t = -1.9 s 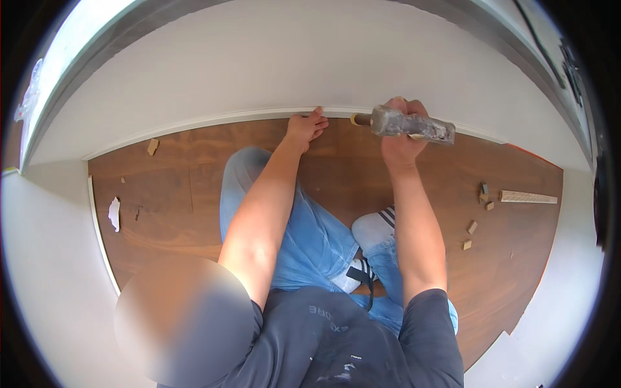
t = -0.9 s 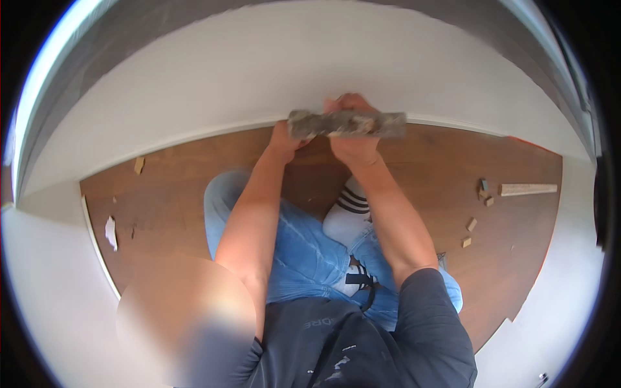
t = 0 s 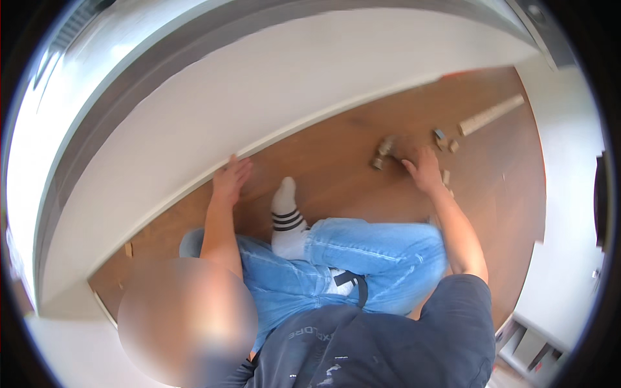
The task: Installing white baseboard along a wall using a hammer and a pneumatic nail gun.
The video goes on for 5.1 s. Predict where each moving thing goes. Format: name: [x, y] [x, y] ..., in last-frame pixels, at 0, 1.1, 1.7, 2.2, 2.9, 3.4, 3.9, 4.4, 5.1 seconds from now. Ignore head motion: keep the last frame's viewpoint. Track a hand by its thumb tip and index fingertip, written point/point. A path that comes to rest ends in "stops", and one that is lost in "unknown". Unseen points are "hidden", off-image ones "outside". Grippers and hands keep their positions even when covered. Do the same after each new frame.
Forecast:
yellow-green pneumatic nail gun: hidden [457, 264] [298, 181] [286, 180] [244, 184] [246, 183] [243, 182] [243, 182] [244, 175]
left hand: [234, 155]/[238, 159] [239, 139]/[246, 146] [234, 148]/[243, 153] [232, 149]/[245, 151] [223, 157]/[239, 153] [222, 154]/[242, 152] [223, 150]/[244, 148] [224, 151]/[244, 149] [223, 150]/[238, 146]
right hand: [407, 163]/[416, 153] [404, 202]/[398, 194] [294, 195]/[296, 188] [279, 192]/[278, 170] [256, 198]/[254, 172] [256, 195]/[255, 171] [255, 196]/[254, 168] [256, 196]/[255, 169] [253, 191]/[256, 166]

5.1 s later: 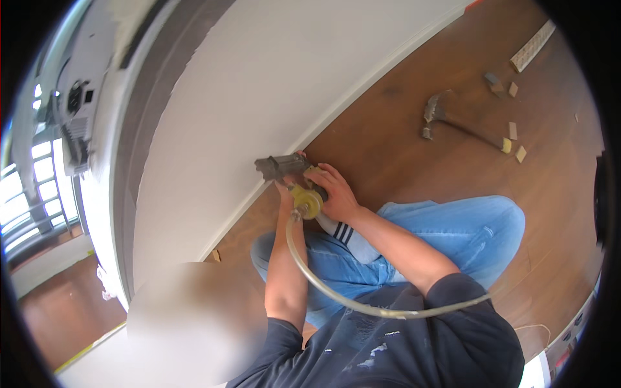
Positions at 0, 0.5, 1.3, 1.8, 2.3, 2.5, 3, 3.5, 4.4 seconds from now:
claw hammer: [464, 126] [464, 126] [464, 126] [464, 126] [464, 126] [464, 126] [450, 121] [478, 114] [509, 36]
yellow-green pneumatic nail gun: [297, 184] [532, 273] [529, 290] [530, 285] hidden hidden hidden hidden hidden
left hand: [277, 162]/[291, 153] [277, 149]/[289, 142] [229, 238]/[233, 239] [262, 223]/[260, 220] [269, 244]/[266, 241] [269, 243]/[265, 241] [265, 253]/[261, 251] [358, 98]/[354, 95] [438, 52]/[440, 50]
right hand: [310, 197]/[306, 173] [502, 243]/[524, 217] [529, 275]/[527, 263] [532, 270]/[516, 264] [567, 207]/[569, 216] [495, 136]/[501, 127] [456, 133]/[452, 120] [477, 121]/[474, 98] [506, 22]/[507, 17]

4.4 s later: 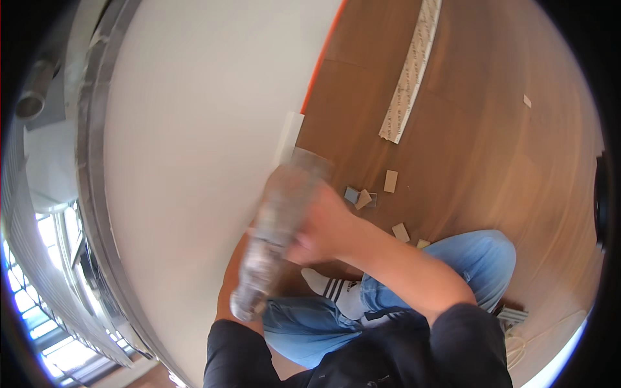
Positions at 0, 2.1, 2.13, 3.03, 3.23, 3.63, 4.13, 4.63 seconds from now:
claw hammer: [286, 233] [299, 178] [297, 180] [313, 125] [311, 123] [310, 124] [360, 142] [508, 184]
left hand: [305, 184]/[305, 181] [316, 183]/[316, 180] [316, 182]/[316, 180] [318, 186]/[314, 182] [318, 187]/[313, 183] [319, 185]/[315, 182] [315, 184]/[312, 182] [309, 183]/[308, 182]
right hand: [267, 232]/[269, 218] [360, 160]/[356, 143] [361, 163]/[354, 147] [345, 135]/[333, 126] [343, 132]/[332, 123] [343, 133]/[332, 124] [401, 142]/[393, 122] [500, 165]/[509, 153]

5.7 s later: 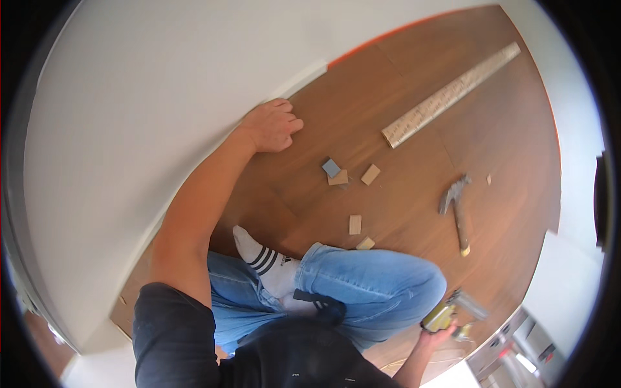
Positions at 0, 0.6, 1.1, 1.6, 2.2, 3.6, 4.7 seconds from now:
yellow-green pneumatic nail gun: [454, 315] [377, 103] [371, 105] [365, 101] [365, 98] stops
left hand: [291, 134]/[289, 131] [302, 138]/[302, 132] stops
right hand: [455, 323]/[450, 312] [374, 125]/[382, 108] [362, 133]/[366, 109] [355, 129]/[355, 103] [353, 125]/[354, 100] [354, 119]/[355, 98] [353, 120]/[355, 99]

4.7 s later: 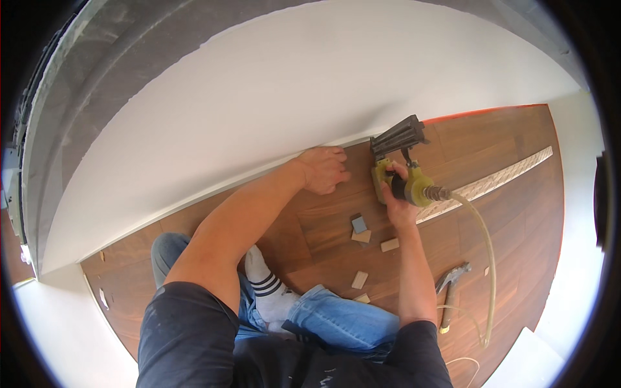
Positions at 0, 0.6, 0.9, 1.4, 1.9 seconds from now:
yellow-green pneumatic nail gun: [402, 166] [425, 200] [448, 331] [398, 357] [388, 325]
left hand: [331, 185]/[335, 178] [332, 179]/[336, 171] [346, 177]/[347, 171] [297, 206]/[300, 195] [200, 187]/[209, 188]
right hand: [384, 184]/[393, 167] [401, 220]/[416, 198] [419, 331]/[445, 318] [378, 355]/[401, 346] [369, 339]/[384, 328]

